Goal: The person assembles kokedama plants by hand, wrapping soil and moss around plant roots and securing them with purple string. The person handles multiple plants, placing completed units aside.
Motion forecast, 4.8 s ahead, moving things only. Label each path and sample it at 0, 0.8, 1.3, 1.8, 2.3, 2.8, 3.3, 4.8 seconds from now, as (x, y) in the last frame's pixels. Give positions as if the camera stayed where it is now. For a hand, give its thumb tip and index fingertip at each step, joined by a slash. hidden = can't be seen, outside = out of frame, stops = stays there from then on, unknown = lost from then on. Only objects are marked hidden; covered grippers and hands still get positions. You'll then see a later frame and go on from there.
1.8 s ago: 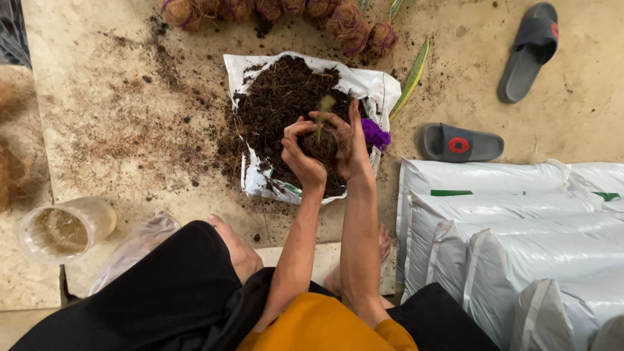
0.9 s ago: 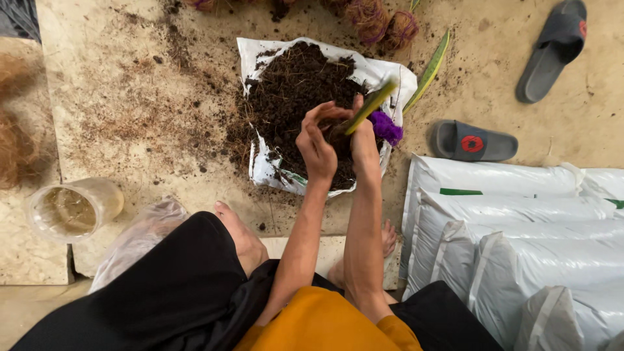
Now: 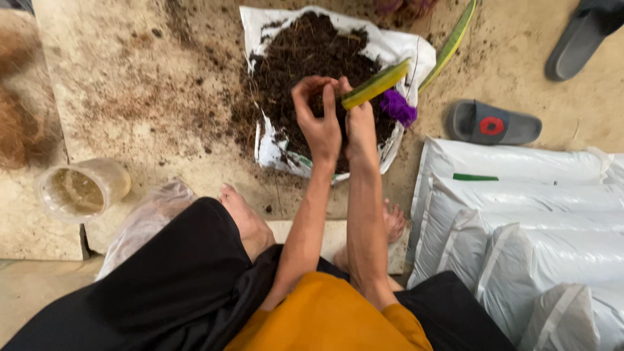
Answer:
snake plant with soil ball: (333, 105) (343, 114) (337, 110) (340, 109) (342, 117) (339, 108) (319, 100) (319, 101)
left hand: (330, 90)/(321, 81) (328, 96)/(348, 86) (312, 100)/(327, 74) (310, 99)/(340, 88) (317, 106)/(330, 84) (319, 101)/(329, 76) (282, 96)/(305, 79) (322, 92)/(304, 82)
right hand: (346, 84)/(333, 85) (363, 75)/(341, 86) (352, 82)/(329, 93) (355, 76)/(336, 93) (355, 82)/(344, 84) (358, 83)/(340, 79) (346, 76)/(315, 92) (335, 96)/(344, 92)

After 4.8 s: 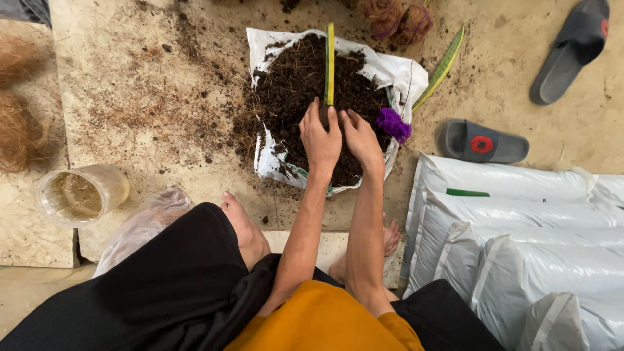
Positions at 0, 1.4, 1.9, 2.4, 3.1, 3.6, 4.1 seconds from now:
snake plant with soil ball: (331, 116) outside stops
tuft of brown coconut fiber: (18, 134) (18, 134) (18, 134) (18, 134) outside outside (133, 54)
left hand: (332, 108)/(315, 98) (285, 117)/(276, 96) (127, 147)/(104, 134) (14, 96)/outside (6, 92)/(15, 90) outside/(2, 45) (144, 5)/(177, 11)
right hand: (343, 112)/(351, 109) (298, 136)/(299, 120) (221, 150)/(224, 133) (62, 121)/(62, 92) (34, 68)/(67, 51) (47, 28)/(62, 19) outside/(194, 5)

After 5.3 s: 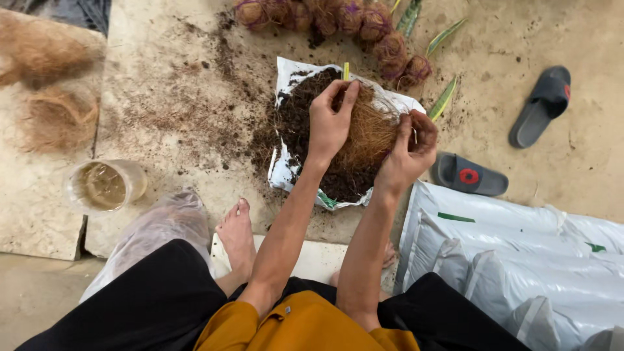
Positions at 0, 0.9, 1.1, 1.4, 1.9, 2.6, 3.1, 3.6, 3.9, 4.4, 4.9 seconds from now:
snake plant with soil ball: (346, 76) (346, 76) (346, 76) (346, 76) (346, 76) (349, 132) (446, 126) (415, 123) (397, 116) (407, 121) (430, 128)
tuft of brown coconut fiber: (367, 130) (386, 104) (383, 115) (375, 124) (360, 112) (377, 112) (365, 108) (382, 140) (381, 140) (383, 140) (391, 144)
left hand: (360, 85)/(360, 88) (379, 87)/(375, 102) (380, 90)/(372, 98) (367, 90)/(361, 103) (337, 78)/(339, 100) (347, 77)/(352, 93) (342, 74)/(336, 85) (375, 94)/(380, 94) (366, 94)/(365, 90) (373, 103)/(378, 94) (398, 107)/(404, 95)
right hand: (409, 117)/(416, 112) (403, 100)/(393, 100) (407, 106)/(401, 104) (392, 111)/(386, 108) (377, 117)/(378, 119) (325, 137)/(346, 130) (431, 130)/(440, 113) (378, 131)/(407, 108) (437, 127)/(437, 107) (430, 124)/(425, 117) (446, 133)/(434, 112)

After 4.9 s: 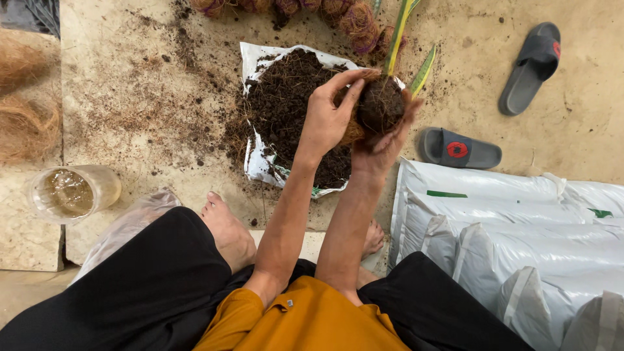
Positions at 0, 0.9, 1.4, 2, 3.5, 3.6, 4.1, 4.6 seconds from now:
snake plant with soil ball: (381, 104) (395, 104) (389, 106) (393, 108) (335, 90) (333, 91) (336, 90) (360, 104)
tuft of brown coconut fiber: (357, 127) (355, 103) (371, 119) (374, 119) (339, 101) (335, 99) (338, 99) (367, 124)
left hand: (362, 84)/(368, 69) (362, 92)/(363, 84) (370, 116)/(372, 95) (374, 112)/(377, 102) (335, 79)/(324, 67) (332, 81)/(325, 69) (324, 83)/(328, 58) (358, 102)/(370, 63)
right hand: (419, 108)/(406, 85) (419, 112)/(416, 90) (413, 112)/(406, 89) (407, 109)/(395, 87) (326, 127)/(364, 98) (333, 119)/(359, 101) (356, 115)/(356, 119) (409, 117)/(393, 132)

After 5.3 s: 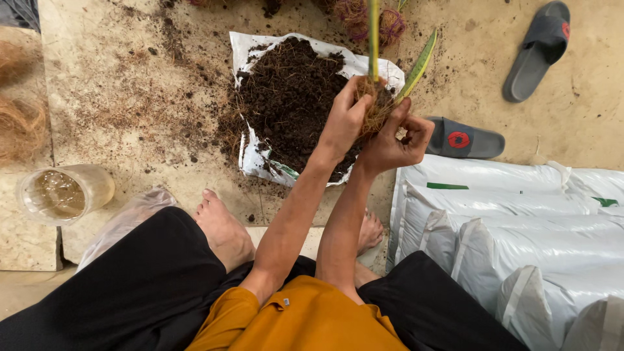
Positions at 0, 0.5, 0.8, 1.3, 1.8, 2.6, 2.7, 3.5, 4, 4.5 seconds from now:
snake plant with soil ball: (373, 107) (370, 108) (372, 105) (381, 109) (366, 101) (369, 104) (372, 103) (349, 100) (347, 93) (352, 101)
tuft of brown coconut fiber: (375, 111) (367, 118) (372, 109) (381, 109) (368, 105) (369, 104) (372, 103) (349, 101) (347, 95) (352, 103)
left hand: (372, 97)/(381, 85) (354, 94)/(372, 77) (360, 91)/(365, 76) (384, 140)/(389, 115) (369, 98)/(366, 94) (340, 83)/(338, 81) (320, 85)/(322, 65) (361, 97)/(341, 68) (344, 84)/(352, 75) (351, 90)/(352, 85)
right hand: (406, 104)/(397, 125) (391, 103)/(421, 78) (397, 95)/(391, 78) (412, 103)/(404, 89) (381, 94)/(374, 87) (404, 101)/(391, 90) (405, 103)/(394, 88) (373, 88)/(362, 78) (375, 93)/(360, 73) (376, 92)/(363, 82)

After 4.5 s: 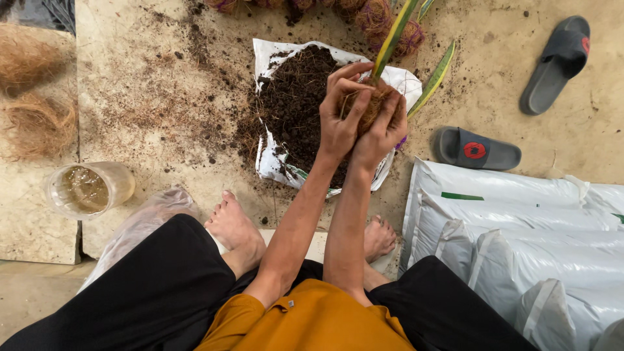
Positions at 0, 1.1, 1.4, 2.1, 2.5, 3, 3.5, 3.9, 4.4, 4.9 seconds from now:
snake plant with soil ball: (370, 104) (370, 102) (360, 113) (335, 124) (341, 118) (349, 118) stops
tuft of brown coconut fiber: (370, 106) (370, 102) (360, 115) (339, 127) (344, 119) (349, 120) stops
bundle of purple string: (401, 141) (401, 141) (401, 141) (396, 124) (408, 125) (418, 122) (480, 115) (484, 124) (460, 123) (446, 127)
left hand: (369, 94)/(371, 89) (371, 90)/(371, 88) (364, 94)/(363, 93) (343, 113)/(328, 111) (346, 111)/(317, 88) (387, 126)/(387, 103) (424, 123)/(422, 92) (419, 116)/(414, 88) (412, 118)/(405, 89) (401, 136)/(400, 107)
right hand: (395, 96)/(381, 86) (390, 92)/(378, 96) (372, 107)/(374, 99) (385, 124)/(389, 119) (383, 133)/(404, 123) (395, 127)/(398, 121) (445, 122)/(447, 110) (462, 124)/(461, 118) (478, 131)/(481, 122) (451, 122)/(455, 109)

